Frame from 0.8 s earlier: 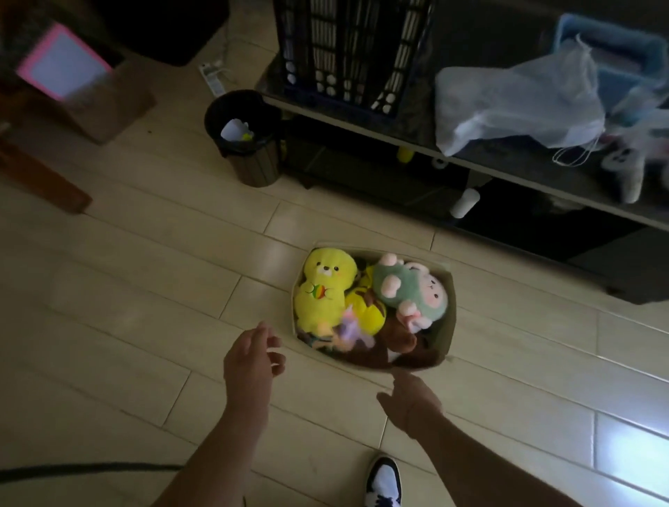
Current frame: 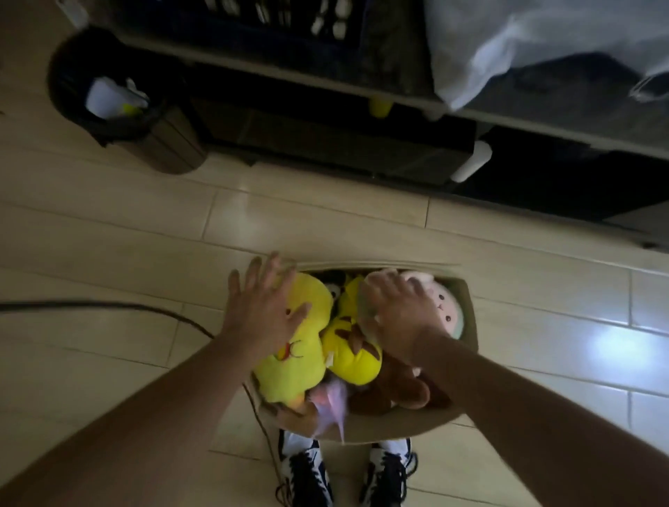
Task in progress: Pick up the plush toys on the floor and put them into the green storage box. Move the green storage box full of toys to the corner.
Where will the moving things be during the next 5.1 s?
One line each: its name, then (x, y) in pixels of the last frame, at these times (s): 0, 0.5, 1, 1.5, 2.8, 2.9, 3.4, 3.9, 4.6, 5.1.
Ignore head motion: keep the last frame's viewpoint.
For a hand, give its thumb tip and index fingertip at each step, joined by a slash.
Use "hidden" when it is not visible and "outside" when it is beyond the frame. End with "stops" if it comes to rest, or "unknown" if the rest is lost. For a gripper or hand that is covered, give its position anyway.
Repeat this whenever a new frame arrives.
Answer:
green fabric storage box: (361, 350) (363, 346) (366, 345) (372, 357) (364, 348) (361, 339) (359, 347) (361, 309) (371, 338) (362, 337)
left hand: (309, 303)/(293, 268) (288, 259)/(280, 263) (209, 240)/(254, 245) (278, 395)/(262, 383) (294, 430)/(289, 419) (313, 434)/(313, 425) (326, 441)/(324, 427) (319, 393)/(310, 412) (317, 356)/(258, 302) (276, 323)/(260, 316)
right hand: (362, 314)/(365, 285) (443, 265)/(442, 268) (510, 272)/(485, 264) (484, 398)/(491, 382) (443, 430)/(447, 414) (424, 434)/(424, 408) (412, 436)/(406, 421) (415, 398)/(479, 408) (451, 344)/(483, 312) (458, 345)/(459, 324)

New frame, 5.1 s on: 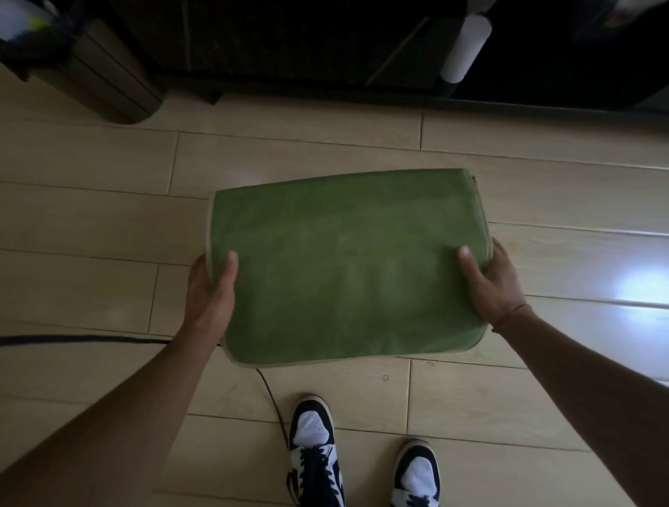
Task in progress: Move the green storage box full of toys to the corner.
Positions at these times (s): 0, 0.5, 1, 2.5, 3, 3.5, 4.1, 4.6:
left hand: (234, 248)/(223, 250) (221, 250)/(226, 249) (246, 250)/(245, 243) unknown
right hand: (461, 244)/(464, 234) (487, 239)/(458, 235) (464, 236)/(467, 209) unknown

